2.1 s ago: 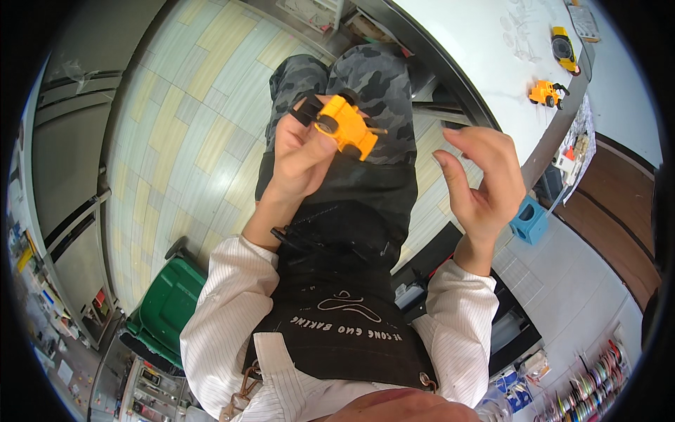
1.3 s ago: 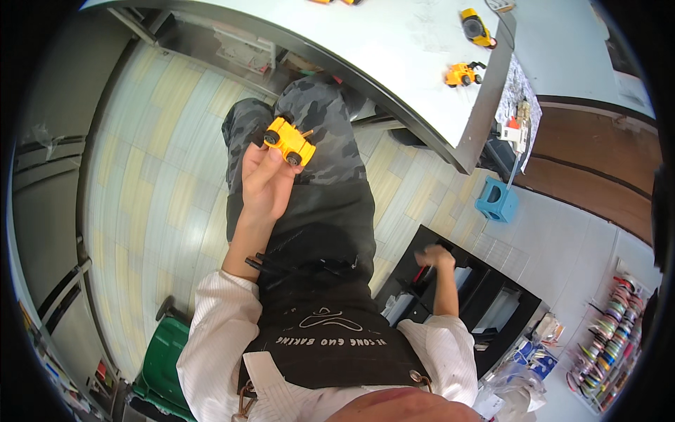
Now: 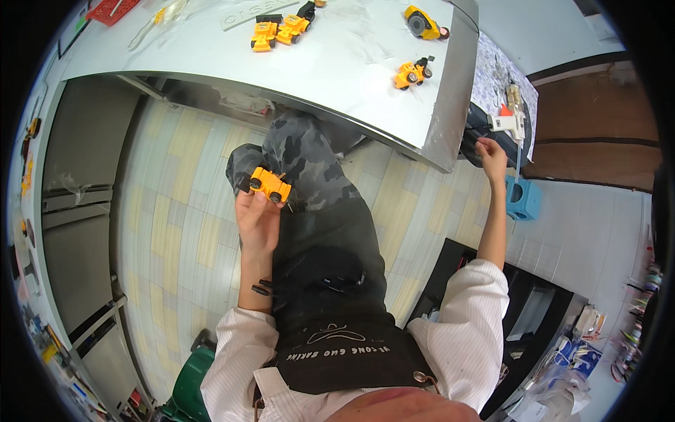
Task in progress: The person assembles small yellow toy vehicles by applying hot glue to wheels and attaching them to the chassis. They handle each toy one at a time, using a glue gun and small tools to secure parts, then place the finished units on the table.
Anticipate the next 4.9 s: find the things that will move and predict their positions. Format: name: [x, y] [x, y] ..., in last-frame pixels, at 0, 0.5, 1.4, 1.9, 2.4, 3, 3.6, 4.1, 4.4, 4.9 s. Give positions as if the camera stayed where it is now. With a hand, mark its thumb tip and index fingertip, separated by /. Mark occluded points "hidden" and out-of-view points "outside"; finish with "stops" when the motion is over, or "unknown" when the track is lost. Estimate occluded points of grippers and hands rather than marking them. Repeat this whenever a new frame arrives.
yellow toy forklift: [269, 185] [274, 179] [292, 173] [333, 174] [339, 176] [398, 85] stops
left hand: [258, 194]/[263, 172] [266, 187]/[268, 167] [296, 186]/[290, 160] [333, 187]/[329, 165] [337, 184]/[336, 163] [348, 195]/[353, 184] [326, 194]/[333, 189] [306, 202]/[312, 197] [316, 200]/[320, 195] [313, 202]/[318, 197]
right hand: [479, 143]/[479, 139] [433, 99]/[441, 83] [365, 162]/[372, 130] [352, 190]/[355, 152] [379, 180]/[377, 172] [422, 101]/[424, 98] [354, 186]/[352, 185] [311, 175]/[310, 177] [315, 170]/[317, 171] [310, 174]/[311, 177]

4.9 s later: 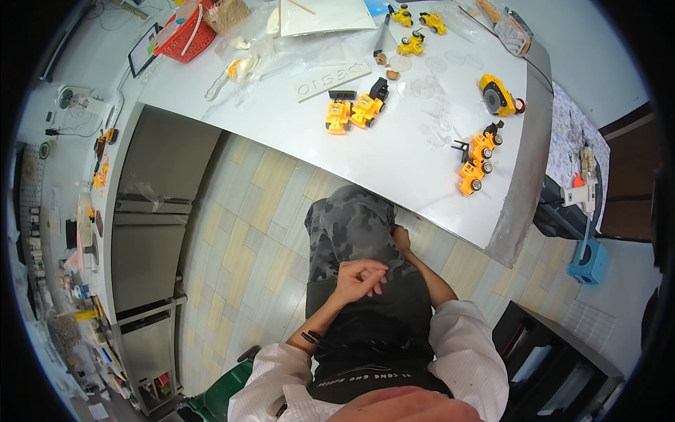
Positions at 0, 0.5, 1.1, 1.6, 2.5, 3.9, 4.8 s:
yellow toy roller with black drum: [368, 107] [368, 107] [368, 107] [368, 107] [368, 107] [374, 93] [351, 263]
left hand: [380, 272]/[385, 268] [380, 273]/[385, 269] [381, 272]/[386, 269] [381, 273]/[385, 270] [380, 274]/[385, 270] [373, 104]/[363, 90] [335, 267]/[345, 241]
right hand: [386, 230]/[386, 233] [387, 234]/[387, 236] [388, 231]/[389, 232] [387, 229]/[390, 231] [383, 231]/[385, 231] [430, 275]/[429, 274] [460, 105]/[454, 95]

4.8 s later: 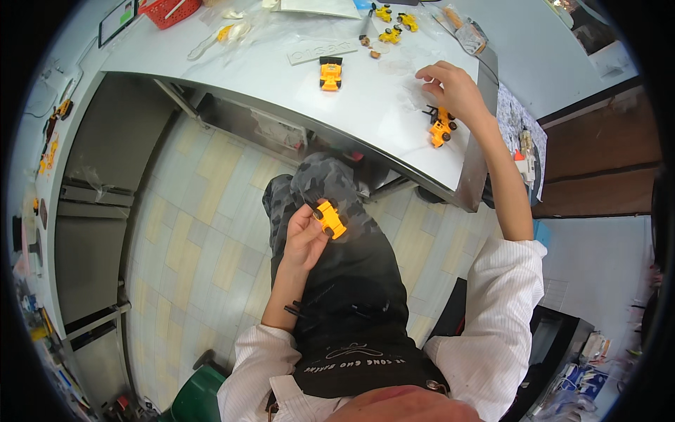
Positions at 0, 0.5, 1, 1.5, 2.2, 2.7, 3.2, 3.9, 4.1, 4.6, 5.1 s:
yellow toy roller with black drum: [329, 219] [326, 228] [358, 270] [363, 259] [361, 243] [357, 238] [340, 224] [331, 209] [334, 215] [359, 234] [366, 242]
white hot glue gun with red trigger: [527, 160] [527, 160] [527, 160] [527, 160] [525, 158] [527, 160] [563, 168] [541, 177] [497, 191] [396, 197] [407, 191]
left hand: [316, 221]/[323, 198] [311, 231]/[320, 208] [350, 267]/[373, 250] [361, 259]/[370, 244] [364, 247]/[367, 227] [358, 243]/[359, 223] [336, 224]/[337, 205] [312, 216]/[325, 190] [316, 223]/[328, 193] [335, 242]/[345, 210] [342, 243]/[354, 220]
right hand: [426, 84]/[422, 76] [448, 127]/[444, 131] [386, 235]/[386, 232] [492, 164]/[492, 158] [510, 158]/[532, 177] [516, 172]/[523, 180] [544, 169]/[542, 164] [512, 223]/[520, 199] [451, 234]/[464, 209] [366, 229]/[371, 194] [385, 211]/[384, 175]

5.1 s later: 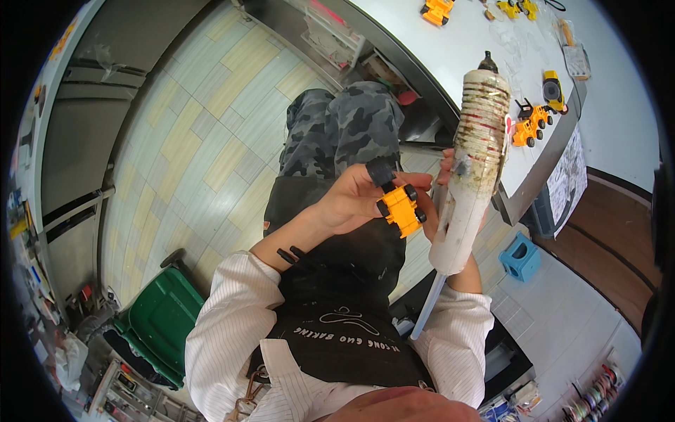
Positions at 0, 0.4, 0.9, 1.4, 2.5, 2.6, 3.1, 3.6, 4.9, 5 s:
yellow toy roller with black drum: [398, 206] [405, 208] [404, 206] [373, 196] [402, 261] [402, 262] [403, 251] [401, 237] [357, 185] [361, 187]
white hot glue gun with red trigger: [471, 177] [464, 179] [480, 184] [507, 204] [482, 185] [482, 184] [486, 180] [481, 179] [498, 226] [494, 235]
left hand: [382, 205]/[404, 183] [387, 212]/[412, 186] [389, 208]/[413, 184] [357, 199]/[385, 175] [403, 242]/[414, 228] [403, 242]/[413, 231] [394, 236]/[407, 233] [376, 224]/[400, 217] [334, 177]/[352, 165] [337, 178]/[354, 167]
right hand: [442, 189]/[458, 148] [443, 184]/[451, 159] [430, 191]/[455, 171] [429, 217]/[467, 195] [408, 231]/[441, 202] [409, 234]/[441, 204] [416, 227]/[442, 189] [418, 220]/[444, 191] [496, 269]/[473, 232] [491, 276]/[476, 228]

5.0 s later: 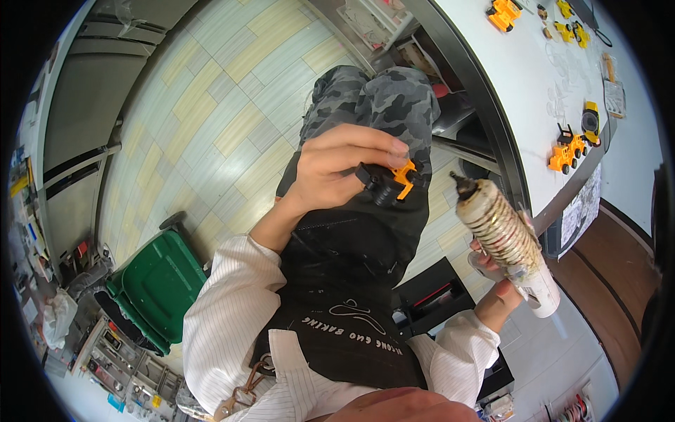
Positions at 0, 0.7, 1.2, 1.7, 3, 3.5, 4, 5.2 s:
yellow toy roller with black drum: [395, 180] [407, 196] [405, 198] [404, 198] [410, 192] [408, 188] [400, 179] [426, 248]
white hot glue gun with red trigger: [514, 251] [508, 246] [507, 246] [511, 247] [508, 258] [583, 291] [572, 242] [582, 227]
left hand: [371, 166]/[393, 158] [383, 179]/[407, 175] [381, 177]/[402, 177] [381, 177]/[405, 176] [392, 180]/[405, 175] [396, 177]/[410, 167] [389, 174]/[403, 163] [417, 238]/[432, 229]
right hand: [505, 292]/[498, 241] [493, 292]/[522, 244] [489, 286]/[522, 243] [492, 290]/[520, 245] [495, 299]/[510, 257] [567, 314]/[574, 280] [576, 243]/[575, 235] [448, 242]/[452, 216]

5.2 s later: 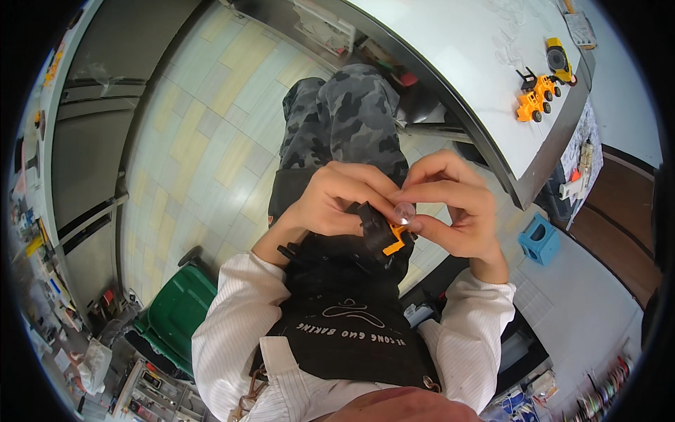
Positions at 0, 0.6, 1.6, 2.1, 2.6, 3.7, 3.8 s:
yellow toy roller with black drum: [390, 236] [395, 233] [381, 201] [377, 171] [379, 162] [376, 157] [376, 157]
clear plastic pick with round base: [405, 212] [418, 218] [468, 156] [449, 174] [410, 172] [398, 166] [398, 166]
left hand: [380, 228]/[392, 216] [381, 239]/[398, 216] [370, 210]/[385, 183] [363, 180]/[374, 148] [365, 173]/[372, 134] stops
right hand: [410, 226]/[403, 198] [409, 226]/[411, 209] [474, 164]/[461, 168] [447, 179]/[455, 166] [434, 178]/[436, 171] [425, 187]/[424, 166] [425, 187]/[424, 166]

